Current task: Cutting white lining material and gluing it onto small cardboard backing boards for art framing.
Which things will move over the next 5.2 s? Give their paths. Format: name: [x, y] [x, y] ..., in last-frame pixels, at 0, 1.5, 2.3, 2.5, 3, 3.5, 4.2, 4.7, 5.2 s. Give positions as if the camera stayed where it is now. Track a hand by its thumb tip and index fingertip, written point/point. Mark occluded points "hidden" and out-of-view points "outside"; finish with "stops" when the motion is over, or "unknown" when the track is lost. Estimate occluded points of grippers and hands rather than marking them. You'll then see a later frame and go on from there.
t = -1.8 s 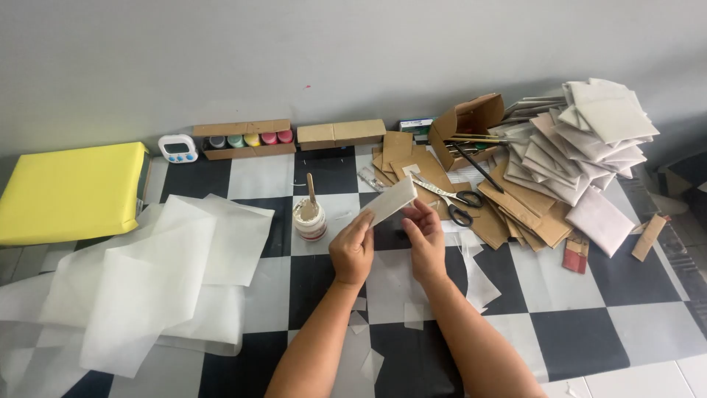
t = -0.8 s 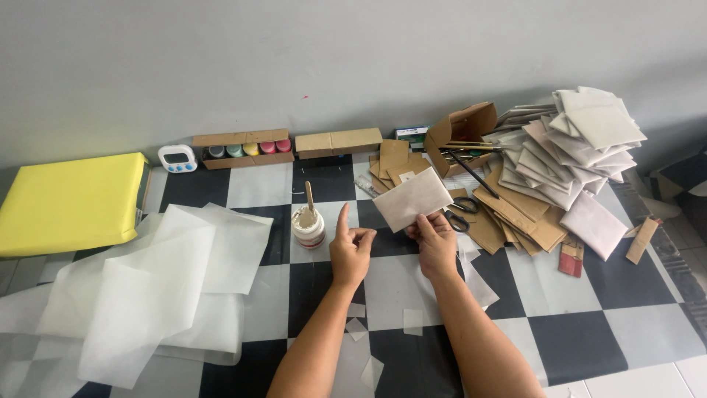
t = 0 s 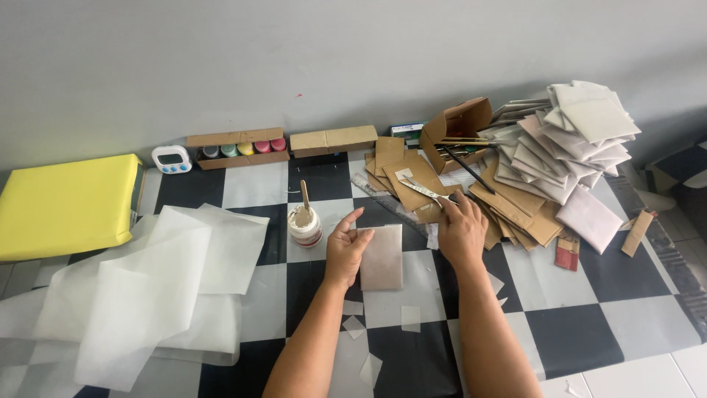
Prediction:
white-wrapped cardboard board: [381, 256] [390, 214] [380, 229] [366, 226] [315, 219] [313, 221] [313, 223] [311, 222] [373, 236]
black-handled scissors: [435, 197] [459, 209] [438, 206] [432, 209] [379, 250] [374, 250] [374, 251] [372, 249] [418, 210]
left hand: [369, 233]/[360, 212] [381, 230]/[358, 210] [393, 242]/[388, 230] [377, 229]/[375, 219] [324, 218]/[326, 210] [322, 222]/[326, 212] [320, 223]/[328, 214] [317, 222]/[325, 212] [387, 247]/[374, 228]
right hand: [444, 215]/[440, 201] [415, 215]/[437, 210] [405, 225]/[421, 214] [404, 230]/[417, 212] [370, 279]/[376, 251] [363, 280]/[376, 251] [364, 278]/[376, 252] [361, 272]/[374, 253] [427, 240]/[433, 200]

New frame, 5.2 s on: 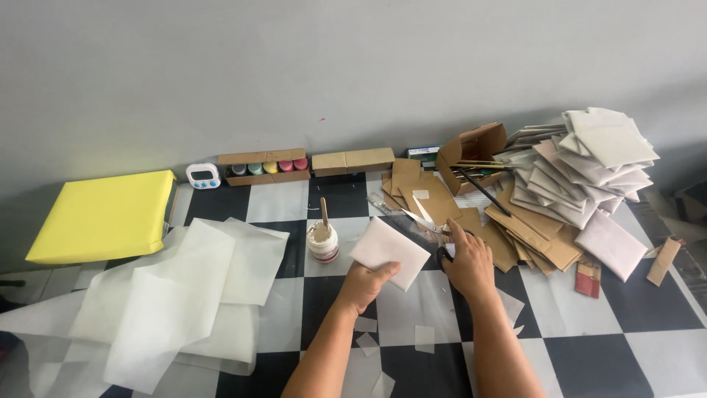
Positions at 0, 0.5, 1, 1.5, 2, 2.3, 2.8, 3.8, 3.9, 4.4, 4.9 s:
white-wrapped cardboard board: [390, 253] [408, 283] [404, 268] [410, 241] [372, 243] [328, 233] [322, 232] [330, 230] stops
black-handled scissors: [435, 229] [442, 233] [444, 235] [475, 240] [431, 240] [403, 258] [387, 269] [390, 269] stops
left hand: [404, 265]/[392, 246] [409, 300]/[409, 280] [401, 264]/[398, 268] [428, 270]/[410, 296] [389, 249]/[391, 244] [340, 237]/[342, 225] [337, 238]/[338, 222] [341, 233]/[342, 221] [344, 234]/[344, 223] stops
right hand: [444, 260]/[451, 221] [424, 261]/[433, 234] [419, 258]/[434, 238] [438, 239]/[463, 238] [403, 253]/[421, 242] [392, 286]/[397, 258] [380, 299]/[386, 273] [384, 294]/[380, 276] stops

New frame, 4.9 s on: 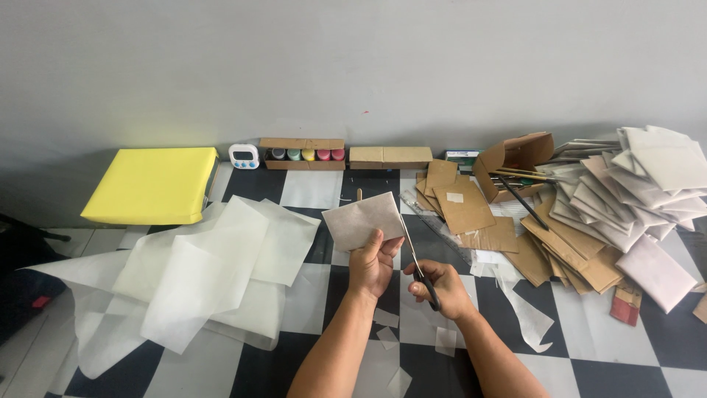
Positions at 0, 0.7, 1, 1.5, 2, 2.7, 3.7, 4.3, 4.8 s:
white-wrapped cardboard board: [363, 222] [360, 222] [408, 236] [432, 267] [429, 266] [431, 268] [427, 259] [438, 229] [470, 221]
black-handled scissors: [416, 263] [436, 252] [463, 238] [467, 249] stops
left hand: [378, 225]/[379, 219] [377, 223]/[380, 221] [419, 249]/[409, 239] [435, 283]/[428, 270] [420, 245]/[417, 251] [422, 248]/[423, 255] [410, 245]/[411, 260] [409, 242]/[410, 254] [403, 240]/[395, 223]
right hand: [405, 288]/[407, 275] [416, 271]/[426, 252] [467, 270]/[478, 239] [470, 240]/[476, 242] [435, 253]/[437, 258] [438, 248]/[438, 254] [420, 255]/[426, 259] [421, 256]/[428, 251] [461, 247]/[465, 244]

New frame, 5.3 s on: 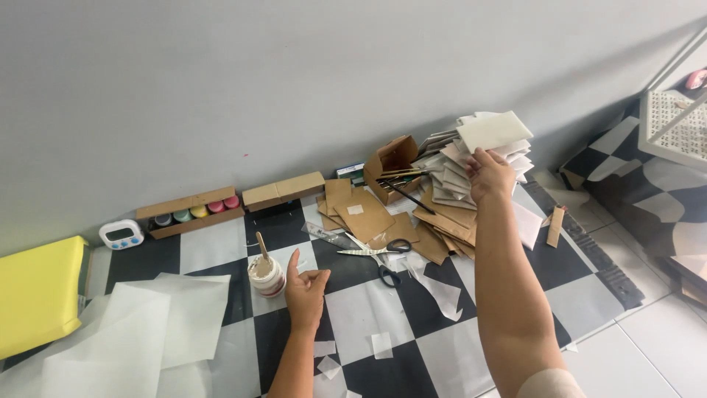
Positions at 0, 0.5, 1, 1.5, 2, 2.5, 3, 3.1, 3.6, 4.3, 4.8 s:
white glue jar with wooden stick: [267, 277] [267, 277] [267, 277] [264, 282] [261, 230] [267, 223] stops
translucent white lining strip: [116, 348] [116, 348] [116, 348] [95, 396] [96, 387] [109, 369] [197, 339] [218, 324] [252, 301] stops
left hand: [325, 271]/[297, 250] [330, 275]/[331, 290] [292, 321]/[289, 328] [162, 382]/[137, 386] [122, 393]/[111, 392] [120, 391]/[118, 392] [278, 292]/[280, 287] [271, 298]/[272, 293] [292, 317]/[271, 299] [290, 312]/[268, 295] [290, 312]/[268, 294]
right hand: [477, 148]/[487, 150] [345, 252]/[344, 268] [313, 285]/[314, 305] [270, 328]/[273, 315] [270, 283]/[266, 263] [273, 285]/[270, 272] [278, 328]/[278, 282] [313, 302]/[311, 273] [362, 275]/[365, 249] [353, 242]/[371, 203] [366, 223]/[379, 197]

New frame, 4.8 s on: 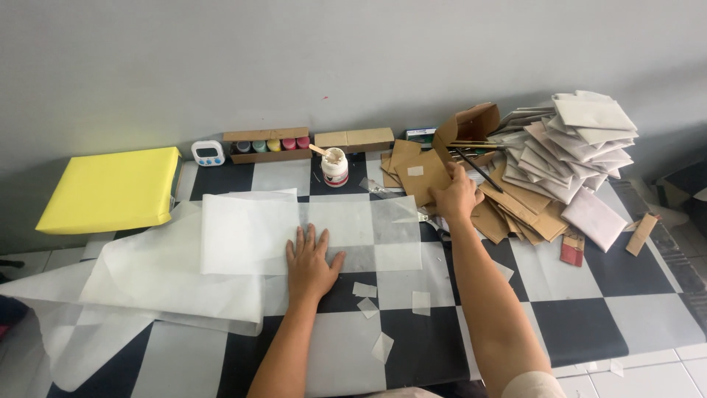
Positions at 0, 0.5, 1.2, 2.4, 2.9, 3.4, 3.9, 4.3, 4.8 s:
brown cardboard rectangle: [423, 178] [417, 192] [380, 238] [368, 238] [370, 239] stops
left hand: [343, 251]/[325, 232] [343, 252]/[325, 232] [388, 252]/[375, 219] [378, 266]/[372, 217] [374, 261]/[368, 217] [381, 253]/[372, 222] stops
right hand: [429, 189]/[449, 166] [433, 190]/[438, 172] [429, 227]/[423, 220] [414, 243]/[413, 227] [417, 242]/[418, 231] [423, 231]/[421, 227] [418, 237]/[416, 224] [418, 234]/[421, 229] [408, 232]/[406, 227]

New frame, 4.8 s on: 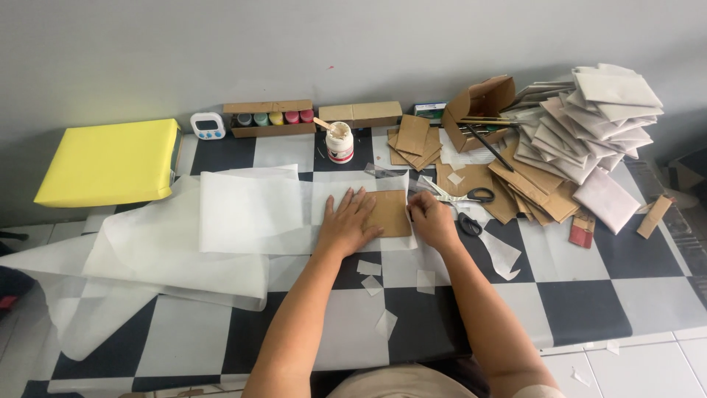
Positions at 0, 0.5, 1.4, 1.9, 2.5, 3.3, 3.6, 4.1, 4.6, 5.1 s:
left hand: [382, 226]/[375, 199] [384, 227]/[375, 200] [394, 219]/[394, 204] [415, 237]/[406, 204] [407, 220]/[403, 200] [409, 240]/[402, 198] stops
right hand: [413, 209]/[411, 204] [406, 222]/[402, 201] [400, 237]/[390, 176] [402, 236]/[393, 175] [401, 250]/[394, 178] [402, 266]/[398, 211] [408, 301]/[401, 248] [399, 220]/[407, 190] [396, 198]/[395, 179] [399, 237]/[396, 178]

